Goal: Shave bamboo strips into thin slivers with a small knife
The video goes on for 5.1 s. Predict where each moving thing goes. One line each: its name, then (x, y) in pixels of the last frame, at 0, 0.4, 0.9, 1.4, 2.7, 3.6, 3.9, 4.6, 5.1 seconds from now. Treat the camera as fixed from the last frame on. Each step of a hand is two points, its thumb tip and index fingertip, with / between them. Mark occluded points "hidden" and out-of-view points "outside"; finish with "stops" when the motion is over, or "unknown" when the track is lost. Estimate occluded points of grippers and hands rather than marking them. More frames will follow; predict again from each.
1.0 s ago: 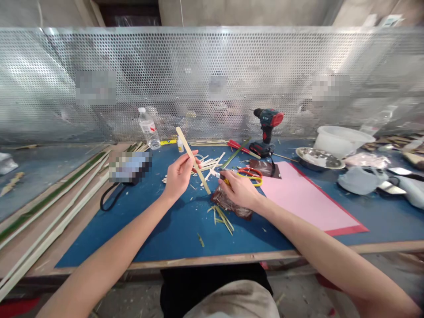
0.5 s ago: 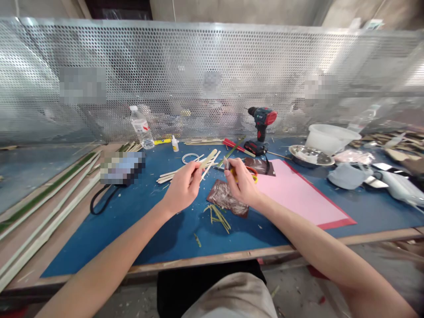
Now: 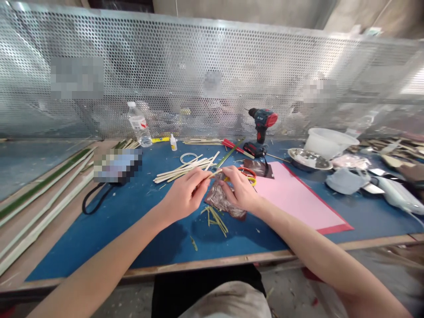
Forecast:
flat bamboo strip with rounded tip: (192, 185) (187, 186) (188, 193) (185, 194) (184, 195) (180, 195) (183, 192) (184, 171) (185, 158)
yellow utility knife: (227, 178) (228, 173) hidden hidden hidden (238, 206) (240, 192) (234, 192) (243, 199)
brown folded cloth: (225, 200) (225, 200) (225, 200) (225, 200) (225, 200) (225, 200) (225, 200) (249, 206) (254, 214)
left hand: (207, 182)/(213, 178) (207, 182)/(214, 175) (217, 194)/(205, 195) (216, 192)/(204, 194) (217, 196)/(204, 196) (217, 191)/(196, 197) (210, 185)/(209, 182) unknown
right hand: (222, 183)/(218, 172) (221, 183)/(216, 172) (218, 187)/(211, 179) (215, 192)/(213, 186) (213, 196)/(217, 196) (217, 183)/(221, 184) (224, 173)/(228, 174) (222, 183)/(222, 179) (212, 186)/(202, 180)

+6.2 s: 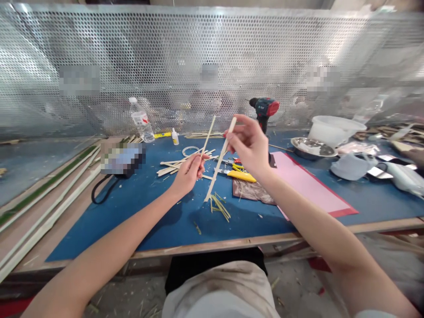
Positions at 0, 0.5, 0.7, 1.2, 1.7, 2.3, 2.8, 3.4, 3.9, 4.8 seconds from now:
flat bamboo strip with rounded tip: (205, 147) (202, 143) (188, 137) (171, 134) (171, 143) (187, 148) (190, 147) (195, 153) (193, 153) (197, 153)
thin pale bamboo strip: (221, 158) (227, 142) (232, 139) (206, 140) (207, 160) stops
flat pale bamboo strip: (203, 176) (203, 176) (203, 176) (203, 176) (194, 172) (183, 151) (184, 149) (180, 149) (181, 146) (196, 150)
left hand: (202, 156)/(208, 159) (199, 155)/(203, 158) (189, 148)/(193, 153) (175, 137)/(178, 144) (173, 138)/(178, 145) (192, 149)/(198, 150) (188, 145)/(199, 148) (197, 152)/(202, 163) (194, 154)/(204, 161) (199, 154)/(199, 143)
right hand: (232, 132)/(235, 118) (230, 134)/(231, 136) (233, 135)/(232, 133) (212, 157)/(211, 151) (209, 173)/(209, 174) (194, 174)/(197, 175) (193, 176)/(198, 177) (206, 144)/(203, 142) (188, 127)/(188, 131) (194, 124)/(196, 131)

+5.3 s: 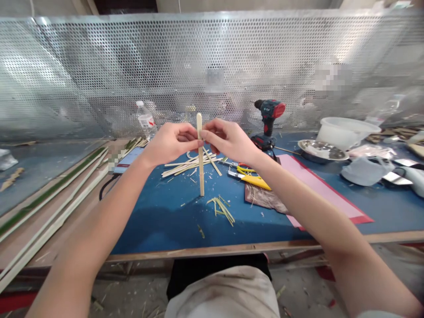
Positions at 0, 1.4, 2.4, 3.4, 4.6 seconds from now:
yellow utility knife: (252, 179) (212, 172) (212, 177) (212, 180) (212, 190)
left hand: (206, 146)/(202, 141) (201, 147)/(201, 146) (204, 146)/(200, 142) (202, 144)/(201, 142) (197, 143)/(198, 139)
right hand: (202, 136)/(204, 139) (206, 176)/(211, 175) (206, 181)/(213, 180) (207, 186)/(213, 183) (207, 195)/(213, 190)

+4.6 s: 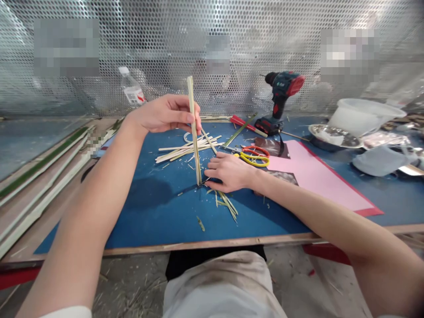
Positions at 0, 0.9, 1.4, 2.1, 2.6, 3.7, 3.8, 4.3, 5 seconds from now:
yellow utility knife: (213, 180) (214, 190) (213, 189) (212, 188) (209, 184) (209, 182) (209, 182) (227, 149) (219, 118)
left hand: (196, 121)/(198, 117) (202, 119)/(201, 120) (202, 119)/(200, 121) (202, 119)/(200, 119) (203, 120)/(200, 119) (202, 104)/(202, 103) (201, 106)/(201, 102) (199, 106)/(196, 104) (200, 106)/(199, 106)
right hand: (207, 185)/(213, 179) (207, 191)/(201, 183) (207, 186)/(199, 183) (207, 186)/(198, 182) (206, 182)/(197, 180) (206, 181)/(197, 181) (206, 181)/(197, 181) (221, 150)/(210, 146) (204, 114)/(200, 115)

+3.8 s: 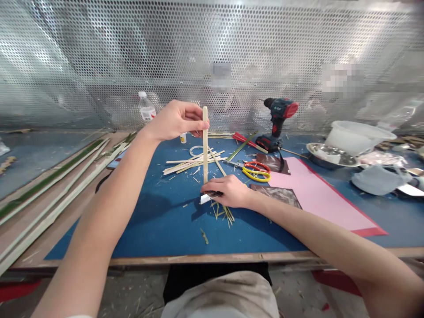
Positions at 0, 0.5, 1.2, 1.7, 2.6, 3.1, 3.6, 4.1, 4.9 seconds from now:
yellow utility knife: (213, 194) (231, 165) (224, 139) (224, 139) (223, 139) (223, 140) (221, 143) (219, 153) (219, 147)
left hand: (210, 129)/(210, 125) (209, 130)/(206, 127) (210, 130)/(208, 128) (210, 131)/(209, 131) (212, 131)/(210, 132) (212, 132)/(210, 133) (211, 132)/(209, 134) (207, 131)/(204, 133) (210, 131)/(208, 133)
right hand: (210, 194)/(202, 193) (226, 166)/(216, 162) (213, 135)/(208, 135) (212, 136)/(207, 137) (212, 135)/(207, 139) (212, 137)/(208, 141) (212, 145)/(206, 149) (211, 158)/(207, 158) (212, 150)/(205, 152)

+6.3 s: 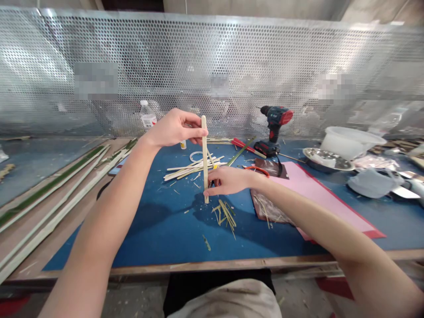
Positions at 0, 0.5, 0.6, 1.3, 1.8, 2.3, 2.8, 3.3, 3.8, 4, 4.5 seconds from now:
yellow utility knife: (215, 175) (214, 174) (214, 174) (218, 151) (216, 147) (215, 161) (216, 161) (216, 165) (213, 145) (213, 145) (215, 150)
right hand: (206, 195)/(208, 194) (205, 189)/(210, 194) (205, 189)/(210, 194) (218, 147)/(212, 150) (214, 148)/(205, 150) (211, 169)/(205, 172) (213, 168)/(210, 167) (216, 172)/(211, 169) (215, 143)/(213, 149) (215, 144)/(213, 150) (213, 154)/(202, 155)

